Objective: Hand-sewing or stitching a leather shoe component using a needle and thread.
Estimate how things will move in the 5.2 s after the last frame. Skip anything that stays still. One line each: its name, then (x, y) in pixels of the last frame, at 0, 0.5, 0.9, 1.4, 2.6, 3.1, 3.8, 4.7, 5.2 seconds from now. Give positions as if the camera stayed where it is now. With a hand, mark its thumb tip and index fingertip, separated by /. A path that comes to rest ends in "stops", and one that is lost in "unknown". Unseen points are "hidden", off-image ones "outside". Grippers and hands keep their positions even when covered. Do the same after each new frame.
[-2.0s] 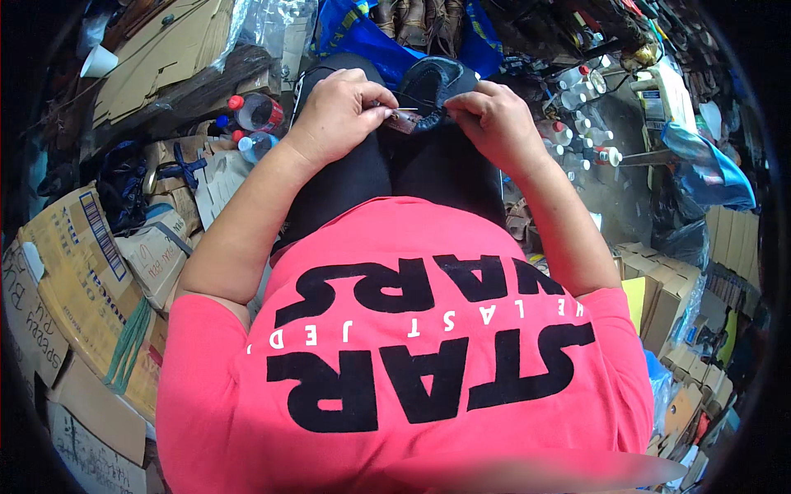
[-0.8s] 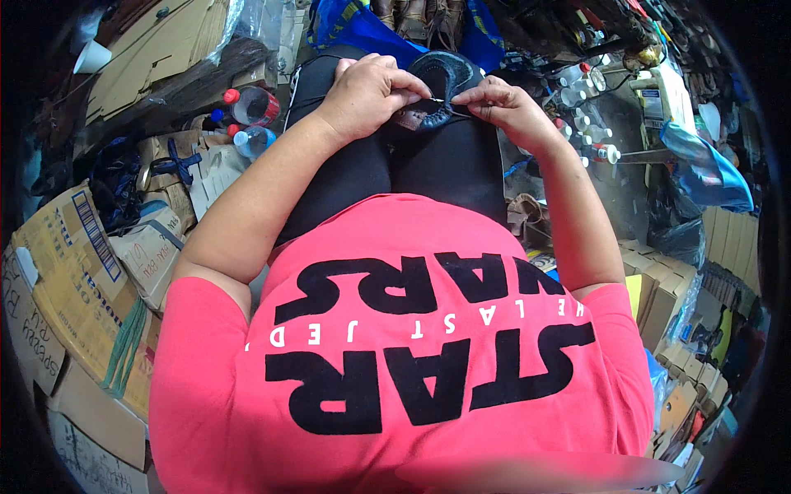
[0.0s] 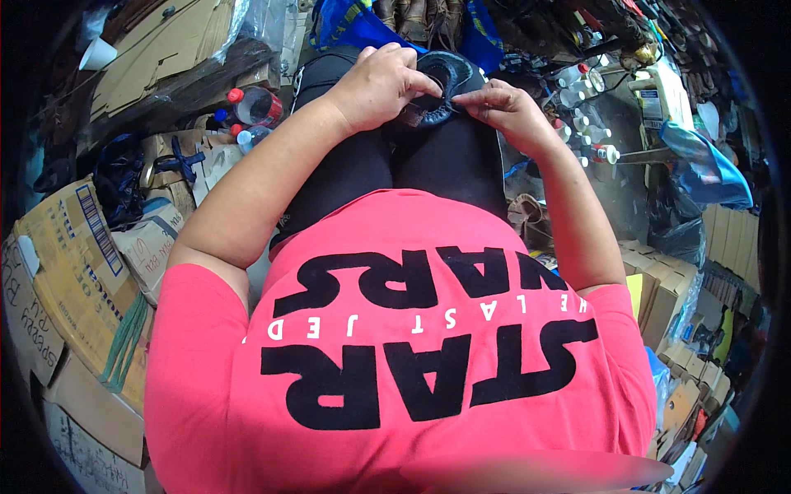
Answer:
dark sewing thread: hidden hidden hidden hidden (437, 102) (444, 107) (453, 114) stops
left hand: (417, 91)/(434, 93) (414, 90)/(435, 93) (419, 86)/(435, 90) (407, 100)/(421, 88) (403, 107)/(401, 94) (425, 92)/(421, 87) (415, 100)/(411, 94) (426, 106)/(419, 102) (411, 99)/(409, 92)
right hand: (472, 113)/(456, 100) (471, 115)/(454, 100) (470, 115)/(454, 102) (462, 116)/(454, 99) (456, 112)/(460, 106) (454, 109)/(457, 104) (474, 105)/(472, 91) (451, 109)/(461, 109) (463, 109)/(472, 111)

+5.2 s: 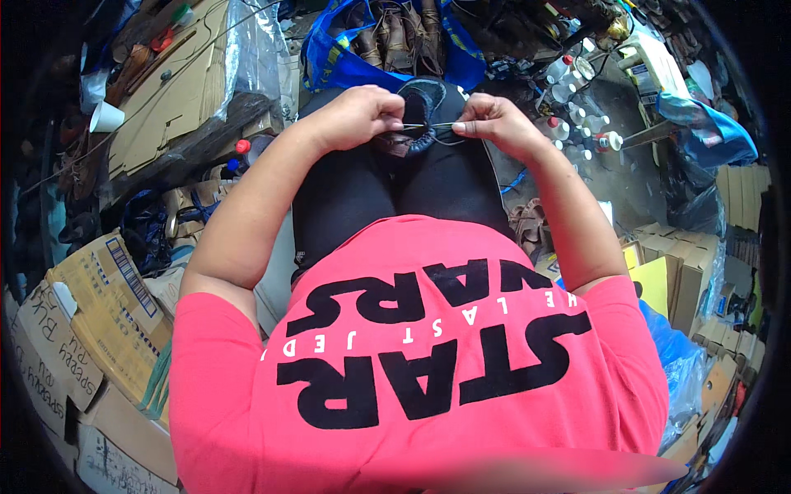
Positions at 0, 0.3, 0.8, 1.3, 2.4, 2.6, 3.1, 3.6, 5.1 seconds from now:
dark leather shoe: (414, 117) (420, 116) (420, 117) (381, 113) (410, 119) stops
sewing needle: (413, 126) (416, 127) (396, 128) (374, 128) (403, 124) (397, 123) (296, 129) hidden hidden
sewing needle: (444, 125) (450, 128) (477, 126) hidden hidden hidden hidden hidden hidden
dark sewing thread: (445, 140) (448, 142) (450, 130) (451, 123) hidden hidden (454, 130) (449, 141) (452, 127)
left hand: (402, 129)/(399, 122) (404, 126)/(403, 121) (405, 127)/(408, 122) (355, 129)/(358, 127) (378, 132)/(384, 129) (372, 130)/(378, 128) (285, 137)/(290, 134) (269, 138)/(266, 145) (238, 153)/(243, 153)
right hand: (452, 129)/(462, 130) (462, 139)/(468, 135) (476, 107)/(479, 103) (527, 131)/(526, 129) (413, 112)/(434, 110) (420, 108)/(432, 108) (570, 101)/(548, 98) (531, 151)/(522, 143) (559, 128)/(559, 137)

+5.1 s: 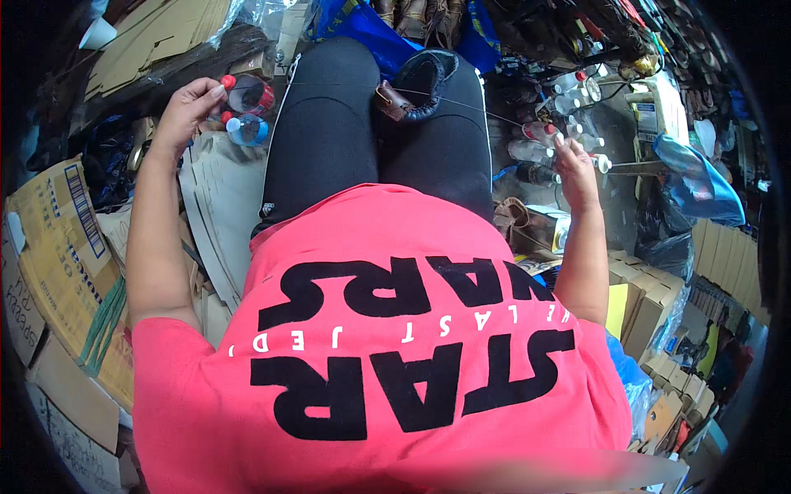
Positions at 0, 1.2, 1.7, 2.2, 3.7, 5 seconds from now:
sewing needle: hidden (437, 100) (445, 110) (452, 119) (447, 109) (448, 100)
dark sewing thread: (457, 104) hidden hidden (362, 91) hidden hidden
left hand: (222, 85)/(226, 87) (427, 95)/(437, 88) (428, 91)/(451, 74) (330, 102)/(333, 93) (448, 89)/(446, 74) (436, 94)/(437, 90)
right hand: (561, 135)/(558, 143) (457, 113)/(448, 103) (457, 105)/(448, 101) (457, 119)/(461, 111) (450, 120)/(469, 121) (473, 111)/(462, 100)

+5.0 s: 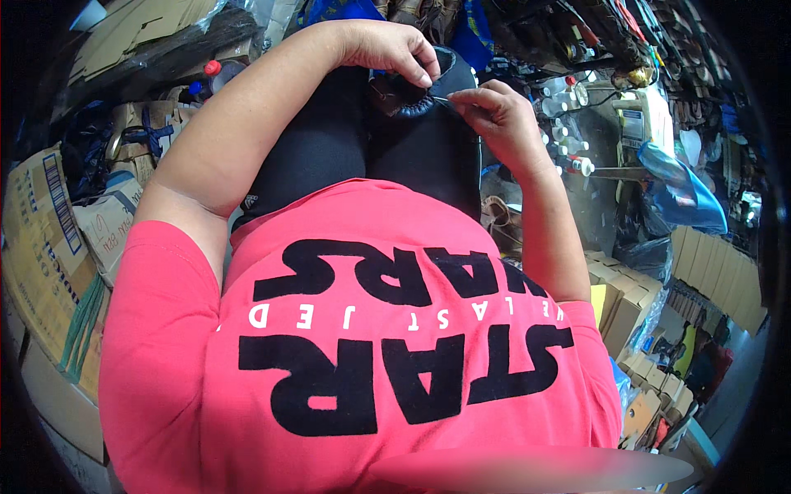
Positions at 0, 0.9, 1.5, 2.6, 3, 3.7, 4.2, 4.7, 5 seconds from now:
dark leather shoe: (413, 86) (410, 88) (413, 82) (411, 85) (419, 79) (424, 75) (413, 69) (407, 40) outside
sewing needle: (440, 98) (439, 87) (439, 99) (455, 115) hidden hidden (452, 131) hidden hidden
dark sewing thread: hidden hidden hidden (402, 65) (324, 64) (324, 64) (449, 110) (444, 94) hidden
left hand: (429, 91)/(429, 87) (418, 93)/(434, 89) (416, 71)/(421, 52) (323, 11)/(326, 26) (412, 123)/(403, 95) (424, 118)/(410, 96) (424, 108)/(409, 96) (384, 70)/(385, 50) outside
right hand: (465, 111)/(455, 98) (453, 104)/(447, 100) (451, 98)/(451, 93) (518, 101)/(504, 117) (442, 87)/(443, 51) (441, 68)/(447, 68) (467, 136)/(483, 152) (521, 173)/(528, 164) (557, 124)/(559, 122)

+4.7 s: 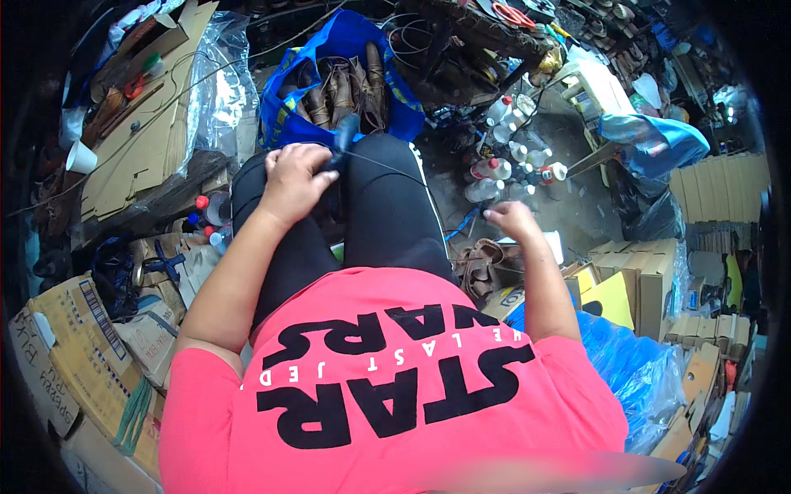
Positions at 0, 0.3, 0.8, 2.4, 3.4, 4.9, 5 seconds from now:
dark leather shoe: (339, 141) (256, 89) (259, 167) hidden (256, 169) (257, 190) (256, 192)
left hand: (330, 174)/(326, 156) (245, 80)/(240, 73) (286, 198)/(274, 177) unknown
right hand: (490, 210)/(495, 199) (504, 151)/(506, 147) (453, 94)/(460, 84) (312, 189)/(297, 170) (302, 187)/(295, 171) (294, 185)/(306, 182) (291, 186)/(307, 184)

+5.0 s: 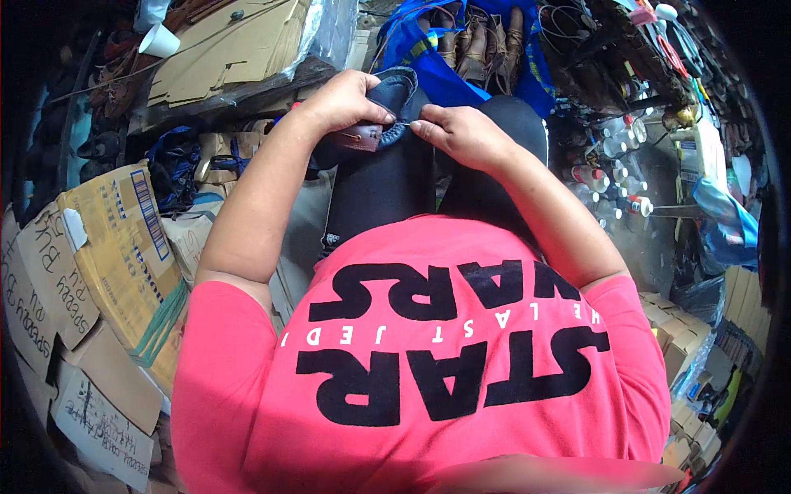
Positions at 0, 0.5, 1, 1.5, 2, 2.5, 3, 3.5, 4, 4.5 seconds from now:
dark leather shoe: (368, 119) (367, 96) (371, 124) (370, 123) (377, 121) (369, 101) (369, 125) stops
stitching awl: (412, 125) (404, 122) (421, 127) (410, 126) (407, 127) (405, 126) (420, 140) (413, 131) (408, 129) (417, 136)
right hand: (416, 127)/(428, 129) (406, 131)/(420, 131) (427, 126)/(441, 137) (414, 126)/(426, 133) (409, 129)/(420, 130) (419, 143)/(425, 146) (422, 135)/(433, 154) (417, 131)/(430, 139) (410, 131)/(424, 134) (420, 137)/(426, 153)

